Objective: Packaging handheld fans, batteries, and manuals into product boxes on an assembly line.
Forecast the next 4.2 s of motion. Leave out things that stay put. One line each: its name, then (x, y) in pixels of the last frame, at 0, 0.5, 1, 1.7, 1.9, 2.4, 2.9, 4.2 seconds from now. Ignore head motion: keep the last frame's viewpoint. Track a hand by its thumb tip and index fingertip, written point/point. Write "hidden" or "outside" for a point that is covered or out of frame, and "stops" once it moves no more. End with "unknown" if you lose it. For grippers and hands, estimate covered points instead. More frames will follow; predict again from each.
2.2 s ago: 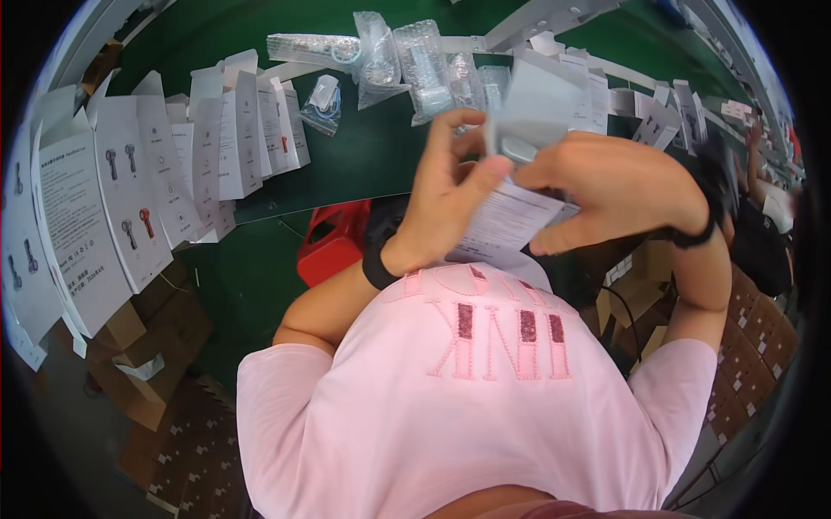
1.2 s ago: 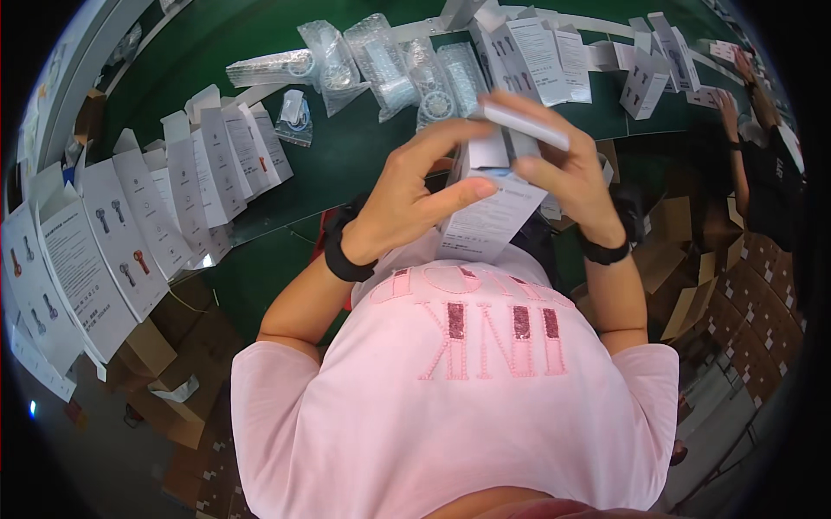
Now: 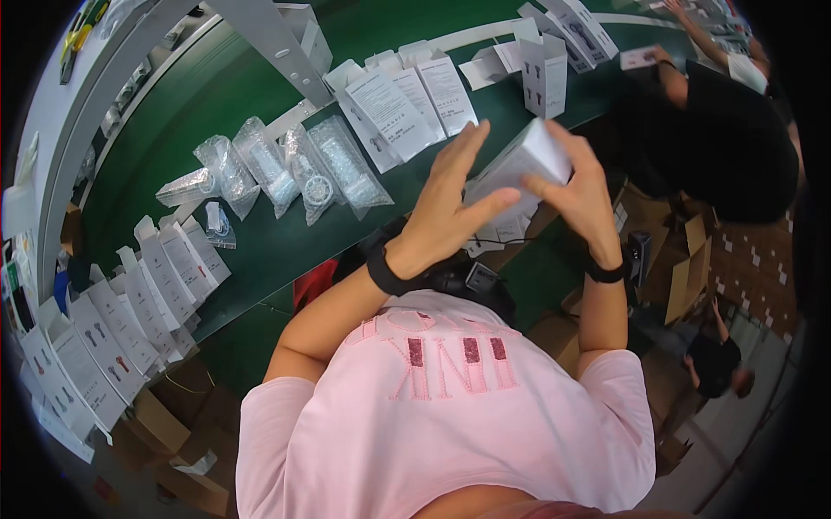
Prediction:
white fan product box: (517, 179) (532, 117) stops
white fan product box: hidden hidden (292, 46) (241, 282) (244, 286) (197, 322) (196, 304) (257, 306)
bubble-wrapped handheld fan: (187, 188) (187, 188) (187, 188) (187, 188) (189, 179) (190, 203) (164, 262) (184, 209)
left hand: (505, 190)/(483, 131) (303, 225)/(291, 213) (263, 238)/(242, 225) (212, 246)/(239, 240) (215, 250)/(241, 241) (162, 290)/(178, 246) (159, 259)/(187, 215) (219, 267)/(240, 232)
right hand: (533, 180)/(547, 126) (528, 104)/(553, 73) (275, 71)/(283, 56) (188, 167)/(185, 144) (203, 186)/(186, 159) (199, 227)/(172, 169) (184, 251)/(159, 227) (112, 115)/(168, 57)

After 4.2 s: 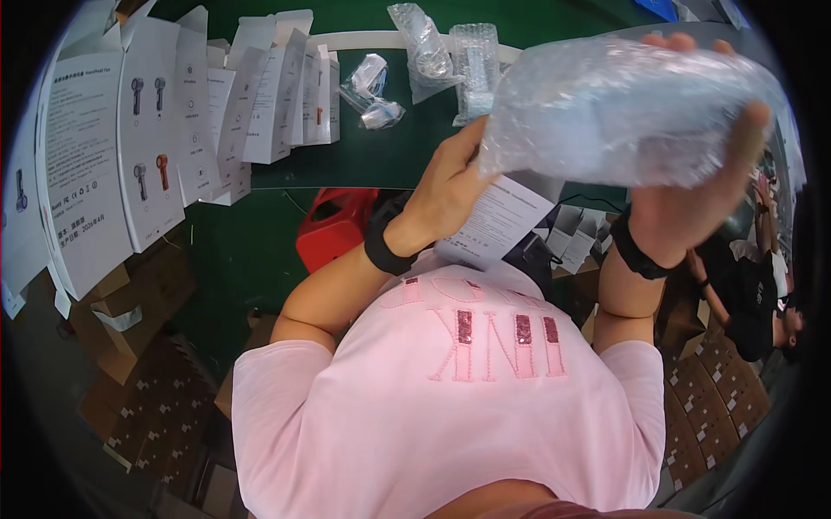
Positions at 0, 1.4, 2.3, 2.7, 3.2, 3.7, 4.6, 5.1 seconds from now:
white fan product box: (500, 218) (415, 184) (511, 242) (562, 247) (624, 269) (656, 238) (667, 212) hidden
white fan product box: (676, 173) (676, 173) (676, 173) (676, 173) (676, 173) (676, 173) (718, 191) (532, 145)
bubble-wrapped handheld fan: (623, 114) (425, 137) hidden hidden hidden hidden hidden hidden
small clear accessory bag: (380, 114) (398, 58) hidden hidden hidden hidden hidden hidden
left hand: (512, 155)/(516, 133) (382, 153)/(391, 115) (497, 257)/(519, 194) (551, 254)/(555, 181) (594, 272)/(612, 220) (626, 249)/(652, 197) (636, 262)/(637, 211) (551, 173)/(610, 133)
right hand: (758, 120)/(708, 53) (457, 33)/(449, 33) (538, 231)/(522, 158) (581, 246)/(569, 214) (605, 290)/(612, 247) (638, 247)/(664, 231) (711, 221)/(714, 210) (624, 223)/(640, 191)

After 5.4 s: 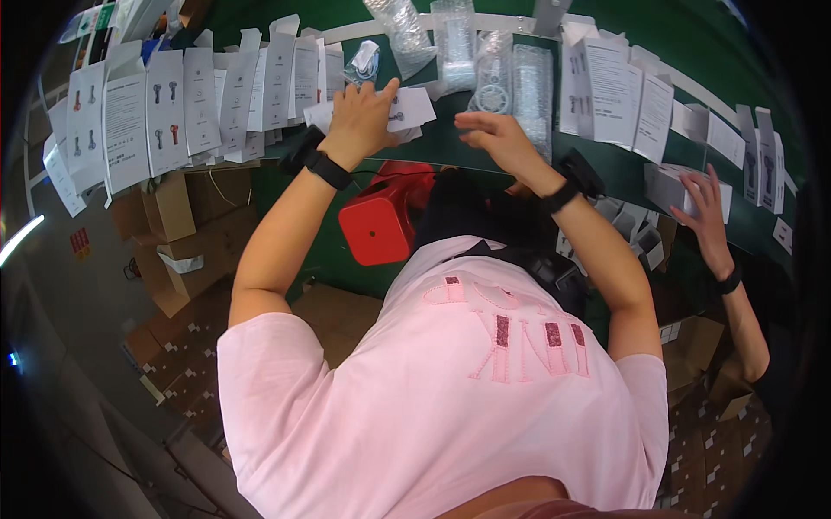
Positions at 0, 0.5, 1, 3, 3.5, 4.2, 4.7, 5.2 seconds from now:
white fan product box: (374, 117) (355, 160) (333, 145) (259, 138) (241, 152) (238, 136) (226, 131) (268, 143)
bubble-wrapped handheld fan: (403, 31) (403, 31) (426, 40) outside (296, 108) (280, 129) hidden hidden
small clear accessory bag: hidden (436, 111) hidden hidden (302, 103) (386, 64) hidden hidden
left hand: (396, 136)/(396, 82) (366, 140)/(366, 131) (315, 144)/(350, 124) (311, 122)/(351, 87) (297, 136)/(349, 108) (259, 142)/(290, 115) (319, 101)/(371, 95) (347, 171)/(368, 109)
right hand: (469, 136)/(456, 117) (420, 113)/(428, 93) (411, 14)/outside unknown

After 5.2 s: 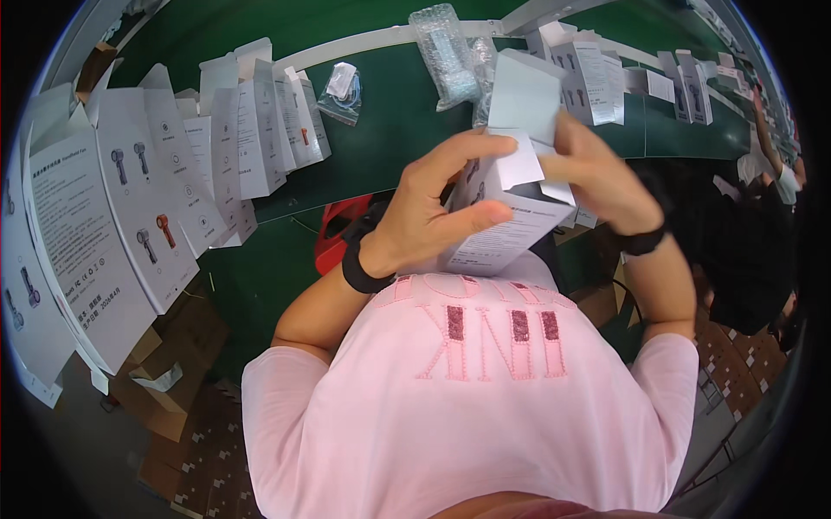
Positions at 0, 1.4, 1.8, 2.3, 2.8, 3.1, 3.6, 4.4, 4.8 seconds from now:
white fan product box: (506, 201) (662, 153) (659, 123) (667, 126) stops
white fan product box: (578, 80) (578, 80) (578, 80) hidden hidden hidden hidden (594, 88) (646, 140)
bubble-wrapped handheld fan: (444, 54) (444, 54) (444, 54) (440, 46) (439, 86) (423, 91) (510, 151) hidden hidden
left hand: (499, 211)/(495, 140) (614, 211)/(610, 172) (534, 181)/(519, 156) (460, 80)/(423, 59) (438, 188)/(409, 112) (425, 199)/(415, 122) (457, 192)/(493, 165) (573, 37)/(555, 40) (637, 121)/(626, 82)
right hand: (535, 153)/(521, 90) (680, 159)/(695, 157) (674, 119)/(696, 122) (521, 51)/(517, 11) (510, 113)/(478, 78) (487, 118)/(455, 79) (583, 102)/(490, 49) (577, 134)/(592, 106) (588, 164)/(597, 149)

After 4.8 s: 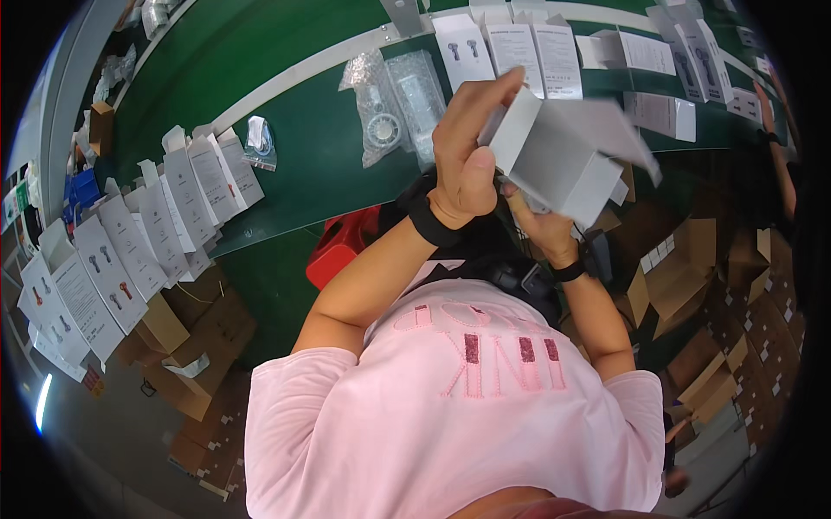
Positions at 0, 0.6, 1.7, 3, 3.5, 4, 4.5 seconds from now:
white fan product box: (552, 156) (300, 200) (249, 261) (199, 306) (208, 302) (226, 308) (385, 318)
bubble-wrapped handheld fan: hidden (464, 214) (215, 200) hidden hidden hidden hidden
left hand: (486, 139)/(498, 68) (297, 143)/(321, 151) (237, 199)/(270, 160) (295, 280)/(262, 210) (313, 275)/(281, 197) (348, 275)/(325, 188) (446, 259)/(449, 172)
right hand: (511, 187)/(521, 166) (486, 136)/(476, 134) (187, 139)/(195, 133) (268, 275)/(258, 224) (297, 252)/(279, 217) (342, 243)/(319, 212) (449, 288)/(461, 197)

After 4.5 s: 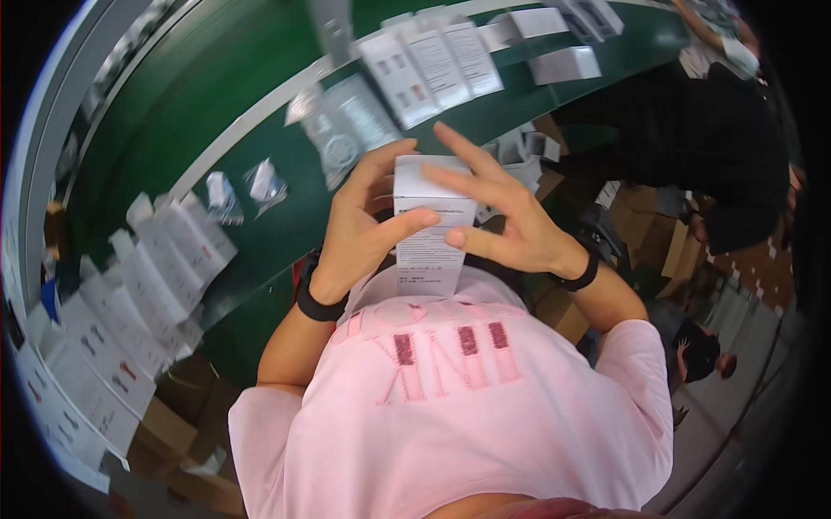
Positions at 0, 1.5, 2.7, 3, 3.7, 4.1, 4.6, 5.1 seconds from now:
white fan product box: (432, 223) (303, 120) (543, 81) (556, 80) (270, 265) (251, 283) (263, 285) (257, 279)
bubble-wrapped handheld fan: hidden (175, 175) (269, 155) (277, 151) (253, 178) stops
left hand: (438, 219)/(415, 151) (235, 214)/(197, 186) (294, 180)/(264, 162) (319, 174)/(265, 162) (318, 274)/(253, 220) (286, 296)/(242, 241) (295, 291)/(243, 225) (302, 284)/(256, 242)
right hand: (450, 240)/(434, 161) (198, 140)/(150, 81) (559, 77)/(592, 66) (555, 82)/(584, 70) (286, 233)/(288, 189) (277, 275)/(268, 223) (280, 252)/(290, 223) (289, 280)/(268, 224)

